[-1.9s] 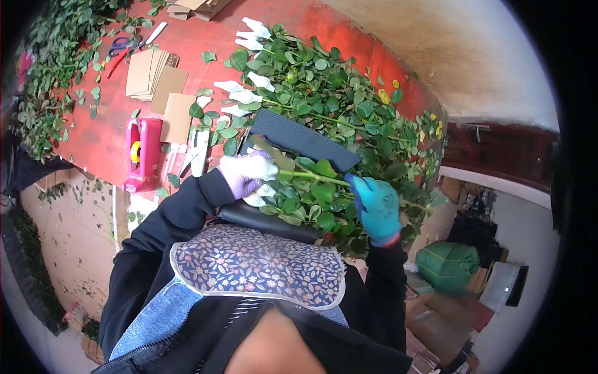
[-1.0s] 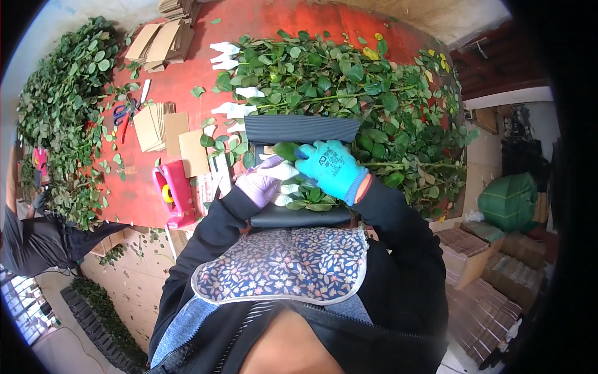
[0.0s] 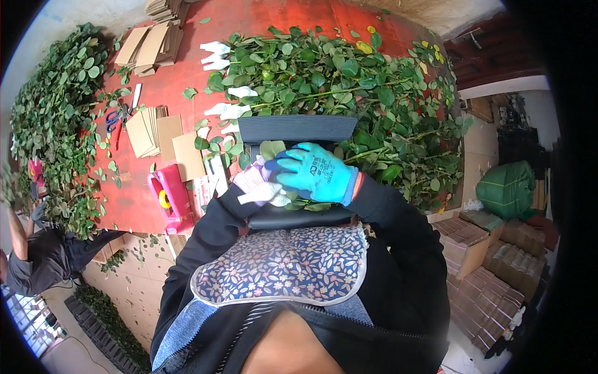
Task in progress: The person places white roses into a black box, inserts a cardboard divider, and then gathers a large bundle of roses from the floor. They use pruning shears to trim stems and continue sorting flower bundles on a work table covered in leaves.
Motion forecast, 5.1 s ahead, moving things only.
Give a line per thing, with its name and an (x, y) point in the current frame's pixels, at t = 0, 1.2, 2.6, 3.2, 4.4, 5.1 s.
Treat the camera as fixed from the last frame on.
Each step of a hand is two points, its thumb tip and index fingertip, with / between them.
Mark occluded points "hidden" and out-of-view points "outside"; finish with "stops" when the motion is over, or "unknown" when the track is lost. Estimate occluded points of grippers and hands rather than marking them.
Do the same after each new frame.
long-stemmed white rose: (364, 157) (352, 152) (344, 153) stops
white mesh bud sleeve: (260, 194) (243, 187) hidden hidden hidden hidden
white mesh bud sleeve: (279, 200) (279, 200) (279, 200) (279, 200) (257, 198) hidden
white mesh bud sleeve: (282, 187) (282, 187) (282, 187) (267, 183) (229, 214) hidden
left hand: (280, 188)/(285, 169) (228, 168)/(237, 173) (263, 179)/(258, 175) (271, 190)/(261, 176) (251, 196)/(247, 195) (239, 197)/(245, 190)
right hand: (295, 191)/(280, 180) (302, 170)/(298, 157) (305, 170)/(304, 162) (300, 191)/(304, 183) (306, 198)/(309, 196) (306, 199)/(310, 198)

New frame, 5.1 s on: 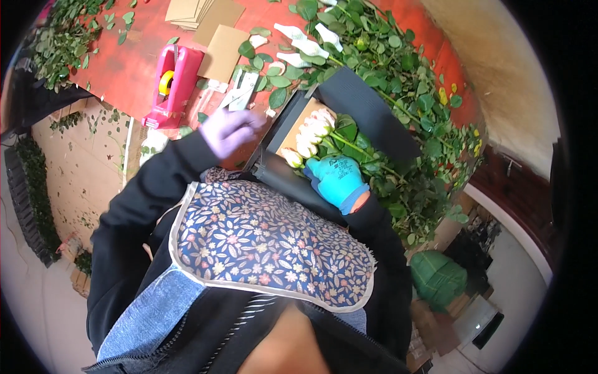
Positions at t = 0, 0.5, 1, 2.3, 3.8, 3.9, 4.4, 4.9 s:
long-stemmed white rose: (372, 161) (372, 161) (372, 161) (372, 161) (372, 161) (372, 161) (375, 174) (380, 169)
left hand: (251, 130)/(261, 127) (286, 130)/(302, 114) (279, 132)/(295, 122) (279, 158)/(292, 161) (283, 157)/(301, 155) (280, 158)/(299, 155) (285, 154)/(307, 151) (282, 155)/(295, 155)
right hand: (310, 173)/(315, 174) (310, 172)/(315, 173) (312, 174)/(309, 170) (308, 157)/(314, 157) (317, 156)/(321, 146) (318, 156)/(323, 148) (337, 147)/(343, 144) (327, 147)/(335, 131)

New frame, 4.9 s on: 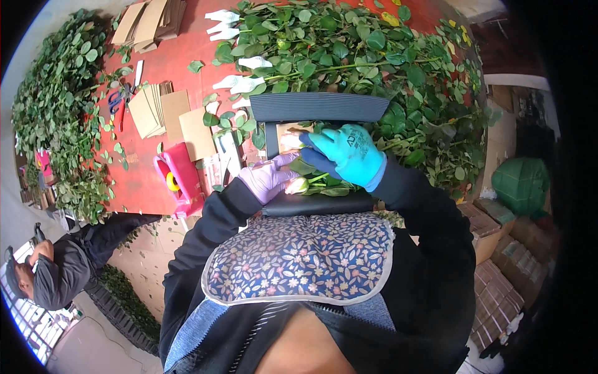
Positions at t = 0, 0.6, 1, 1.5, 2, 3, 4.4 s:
long-stemmed white rose: (366, 142) (365, 141) (365, 143) (361, 144) (368, 141) (372, 122) (360, 142)
left hand: (287, 183)/(296, 176) (286, 184)/(293, 178) (285, 173)/(292, 157) (290, 177)/(298, 157) (293, 172)/(300, 154) (289, 167)/(295, 155) (246, 181)/(258, 174)
right hand: (309, 156)/(310, 137) (317, 143)/(299, 132) (316, 151)/(306, 138) (330, 186)/(326, 176) (333, 185)/(331, 179) (328, 130)/(320, 122) (313, 155)/(311, 130)

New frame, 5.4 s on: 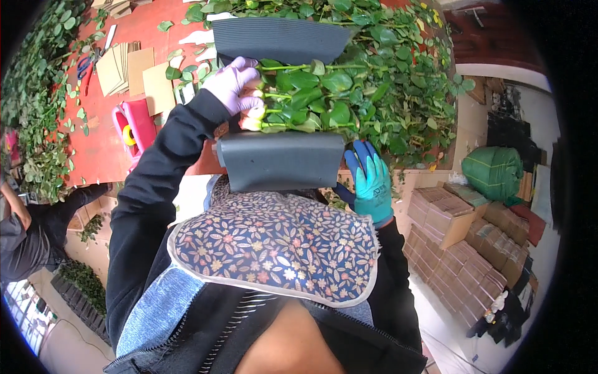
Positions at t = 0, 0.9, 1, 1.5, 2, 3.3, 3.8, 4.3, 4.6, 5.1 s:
black corrugated sheet: hidden (288, 69) (284, 69) (266, 83) (252, 99) (310, 76) (300, 45) (281, 54) (264, 53) (255, 59)
brown cardboard divider: (159, 88) (159, 88) (159, 88) (159, 88) (159, 88) (178, 51) (285, 78) (289, 72) (284, 68) (272, 74)
left hand: (256, 103)/(255, 82) (227, 88)/(229, 80) (263, 112)/(274, 94) (273, 114)/(289, 100) (218, 83)/(214, 73) (158, 59)/(146, 42) (273, 63)/(266, 65) (280, 58)/(265, 53) (283, 54)/(271, 55) (252, 72)/(244, 62)
right hand: (341, 182)/(348, 149) (349, 59)/(343, 49) (350, 58)/(348, 49) (293, 92)/(284, 74) (288, 94)/(280, 70) (286, 89)/(282, 63) (312, 79)/(292, 62) (317, 89)/(314, 71) (283, 95)/(278, 54) (276, 95)/(272, 54)

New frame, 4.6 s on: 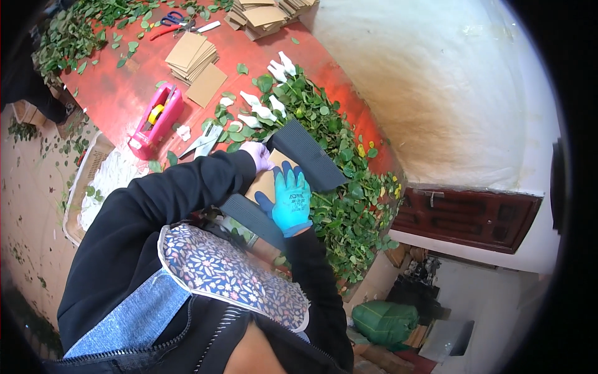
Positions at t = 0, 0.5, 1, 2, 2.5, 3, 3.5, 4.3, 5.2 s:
black corrugated sheet: (294, 168) (284, 167) (286, 167) (300, 189) stops
brown cardboard divider: (271, 178) (265, 177) (262, 177) (266, 176) (266, 179) (262, 190) stops
leafy rose stem without a bud: hidden hidden hidden hidden hidden hidden (334, 121) (353, 114) (478, 225)
left hand: (274, 168)/(265, 162) (248, 164)/(247, 153) (246, 166)/(245, 156) (255, 184)/(270, 162) (251, 192)/(258, 172) (243, 202)/(255, 176) (232, 209)/(242, 183) (240, 205)/(252, 187) (260, 191)/(254, 183)
right hand: (260, 195)/(278, 167) (255, 192)/(273, 164) (251, 191)/(274, 164) (250, 192)/(277, 165) (324, 200)/(322, 179) (318, 184)/(320, 180) (319, 94)/(321, 92) (346, 108)/(347, 100) (493, 254)/(498, 228)

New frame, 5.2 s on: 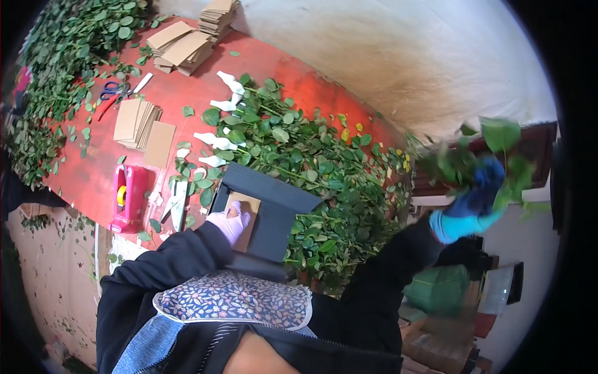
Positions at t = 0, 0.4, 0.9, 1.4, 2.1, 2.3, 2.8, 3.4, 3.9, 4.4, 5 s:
leafy rose stem without a bud: (472, 168) (457, 329) hidden hidden hidden hidden hidden hidden hidden hidden hidden
long-stemmed white rose: (299, 122) (299, 122) (297, 116) (286, 121) (317, 95) (346, 86) (320, 217) (295, 264) stops
white rose with a bent neck: hidden hidden hidden (294, 127) (294, 127) (294, 127) (294, 127) (294, 127) (294, 127) (303, 127) (308, 97)
left hand: (246, 219)/(239, 213) (245, 223)/(240, 215) (248, 227)/(243, 215) (242, 223)/(238, 220) (246, 225)/(241, 217) (243, 224)/(238, 217) (248, 216)/(246, 200) (230, 227)/(244, 211) (222, 247)/(235, 210) (233, 236)/(243, 216) (233, 253)/(243, 219)
right hand: (500, 192)/(496, 161) (461, 266)/(468, 262) (292, 109)/(294, 99) (280, 118)/(274, 121) (320, 112)/(319, 104) (364, 102)/(349, 91) (356, 229)/(352, 210) (313, 269)/(312, 263) (317, 264)/(316, 256) (296, 128)/(300, 122) (315, 104)/(315, 94)

